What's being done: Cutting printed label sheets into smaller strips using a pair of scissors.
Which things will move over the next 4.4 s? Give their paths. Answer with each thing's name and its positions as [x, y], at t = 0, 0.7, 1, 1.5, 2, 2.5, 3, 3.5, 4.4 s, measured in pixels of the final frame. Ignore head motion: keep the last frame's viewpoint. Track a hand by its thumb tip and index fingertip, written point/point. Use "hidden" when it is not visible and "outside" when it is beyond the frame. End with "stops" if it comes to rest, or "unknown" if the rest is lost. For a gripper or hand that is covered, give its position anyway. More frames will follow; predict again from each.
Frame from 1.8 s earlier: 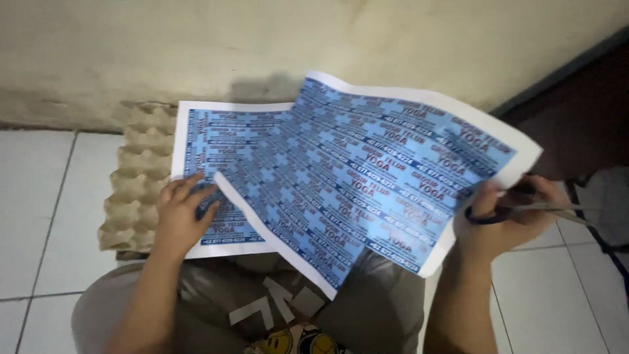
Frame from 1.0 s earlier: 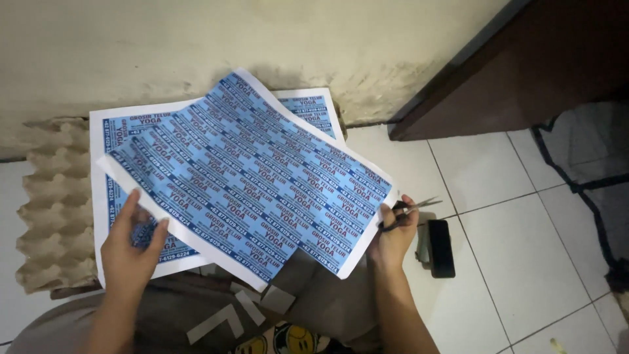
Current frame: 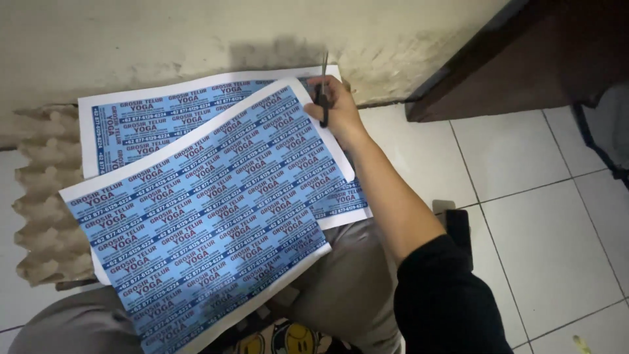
black-handled scissors: [323, 94] [357, 131] [352, 169] [349, 189] [361, 194] [364, 185] [372, 202] [338, 229] [336, 228]
blue label sheet with notched corner: [216, 206] [213, 207] [209, 213] [211, 218] [221, 213] [227, 208] [223, 201] [217, 202] [214, 204]
right hand: [303, 108]/[313, 82] [331, 137]/[341, 118] [327, 179]/[349, 146] [324, 187]/[352, 165] [327, 189]/[356, 167] [332, 184]/[360, 163] [350, 210]/[367, 196] [322, 244]/[343, 225] [317, 237]/[331, 218]

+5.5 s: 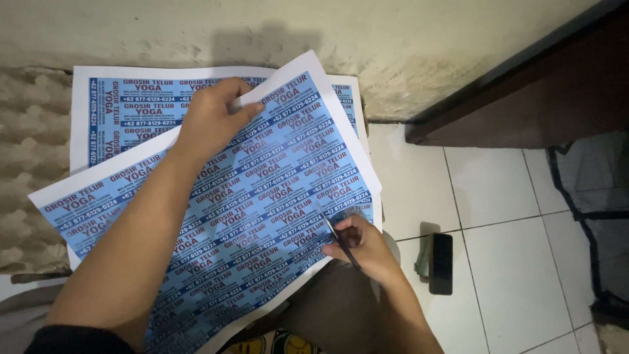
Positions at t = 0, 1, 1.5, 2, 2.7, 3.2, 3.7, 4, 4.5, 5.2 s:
black-handled scissors: [340, 242] [339, 242] [338, 244] [337, 242] [336, 242] [335, 241] [332, 240] [330, 238] [333, 243] [474, 230]
left hand: [256, 105]/[252, 100] [255, 108]/[252, 103] [255, 109]/[251, 103] [259, 114]/[256, 108] [262, 118]/[257, 112] [262, 117]/[258, 112] [260, 122]/[256, 115] [259, 125]/[256, 119] [262, 127]/[258, 121] [372, 166]/[359, 175]
right hand: [323, 250]/[336, 230] [322, 252]/[336, 237] [321, 252]/[335, 239] [321, 252]/[335, 237] [316, 249]/[332, 234] [317, 249]/[332, 236] [314, 247]/[329, 234] [306, 244]/[324, 234] [315, 255]/[327, 240] [450, 245]/[444, 198]

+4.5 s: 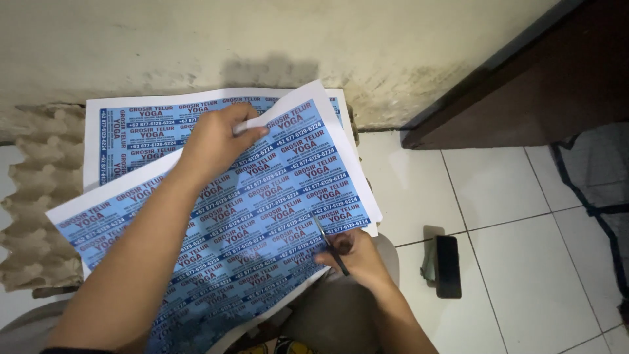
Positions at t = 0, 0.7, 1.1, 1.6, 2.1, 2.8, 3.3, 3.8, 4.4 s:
black-handled scissors: [330, 247] [471, 243] [406, 232] [388, 235] [398, 240] [370, 307] [357, 303] stops
blue label sheet with notched corner: [226, 218] [215, 229] [186, 138] [257, 164] [247, 169] [242, 163] stops
left hand: [261, 132]/[256, 125] [372, 182]/[359, 193] [401, 164]/[433, 175] [305, 296]/[290, 307] [318, 272]/[313, 276] [321, 275]/[323, 267] [320, 274]/[311, 275] [320, 274]/[312, 276] [316, 273]/[312, 262]
right hand: [312, 259]/[325, 244] [447, 259]/[442, 210] [385, 225]/[394, 204] [372, 227]/[379, 209] [375, 248]/[394, 232] [374, 327]/[363, 302] [359, 318]/[351, 296] stops

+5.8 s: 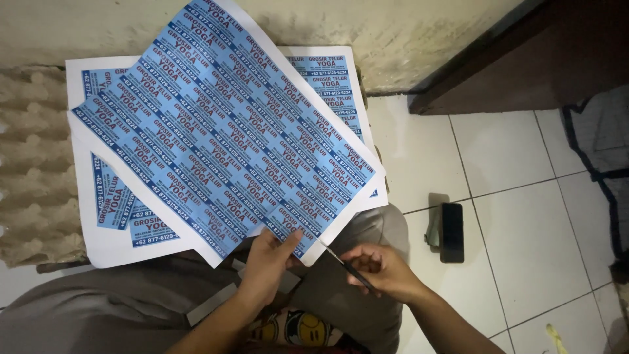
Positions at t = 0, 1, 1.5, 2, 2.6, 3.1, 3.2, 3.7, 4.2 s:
black-handled scissors: [348, 267] [345, 265] [347, 259] [339, 259] [336, 257] [334, 255] [333, 255] [330, 254] [328, 252]
left hand: [299, 231]/[299, 224] [301, 231]/[291, 231] [297, 219]/[303, 203] stops
right hand: [346, 280]/[343, 261] [343, 278]/[340, 261] [343, 273]/[339, 255] [337, 274]/[331, 253] [332, 270]/[330, 253] [330, 268]/[328, 252] [328, 268]/[327, 251] [327, 267]/[324, 251] [325, 264]/[318, 244]

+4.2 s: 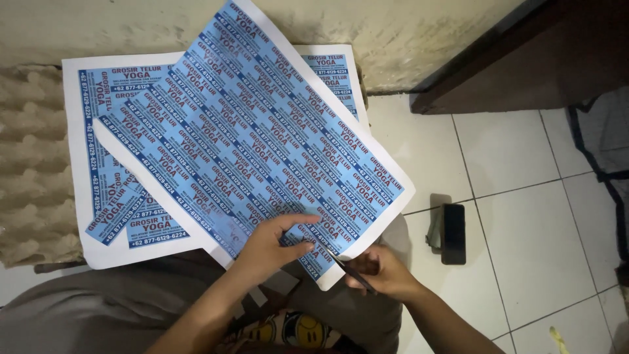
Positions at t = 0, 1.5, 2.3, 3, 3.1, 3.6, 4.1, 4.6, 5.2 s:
black-handled scissors: [346, 268] [340, 265] [337, 263] [335, 263] [335, 263] [337, 262] [375, 294] [323, 219] [284, 196]
small blue label: hidden hidden hidden hidden hidden [308, 262] [297, 251] [261, 234] [222, 216]
left hand: [313, 244]/[319, 218] [312, 247]/[318, 220] [311, 250]/[316, 222] [311, 252]/[316, 222] [312, 252]/[316, 222] [310, 258]/[311, 208] [295, 243]/[294, 210] [252, 225]/[246, 208] [245, 217]/[243, 201]
right hand: [343, 281]/[336, 259] [338, 277]/[332, 252] [336, 277]/[334, 253] [333, 275]/[333, 262] [333, 275]/[330, 255] [336, 275]/[332, 258] [377, 311]/[366, 285] [293, 227]/[306, 199] [253, 207]/[266, 186]

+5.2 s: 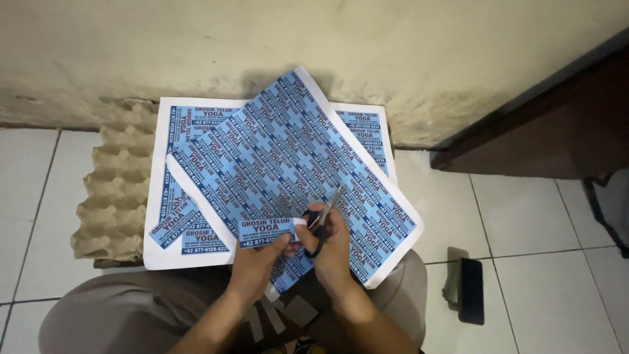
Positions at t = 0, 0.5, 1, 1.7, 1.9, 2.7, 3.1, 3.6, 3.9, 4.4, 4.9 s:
black-handled scissors: [322, 218] [297, 276] [292, 278] [291, 278] [292, 278] [293, 281] [292, 277] [296, 278] [295, 275] [316, 281] [401, 262]
small blue label: [267, 232] [243, 230] [254, 242] [252, 242] [252, 242] [255, 251] [254, 251] [260, 255] [262, 253] [237, 239] [176, 224]
left hand: [285, 235]/[283, 221] [264, 231]/[257, 220] [277, 244]/[268, 231] [276, 244]/[269, 231] [276, 243]/[270, 233] [278, 244]/[272, 252] [277, 244]/[273, 249] [283, 249]/[278, 254] [285, 249]/[277, 252] [265, 238]/[257, 228] [194, 232]/[158, 209]
right hand: [297, 225]/[307, 209] [277, 288]/[286, 253] [273, 294]/[281, 260] [276, 291]/[281, 264] [274, 291]/[281, 264] [275, 295]/[281, 271] [272, 292]/[280, 270] [279, 293]/[288, 268] [277, 289]/[286, 270] [300, 292]/[302, 271] [379, 262]/[404, 236]

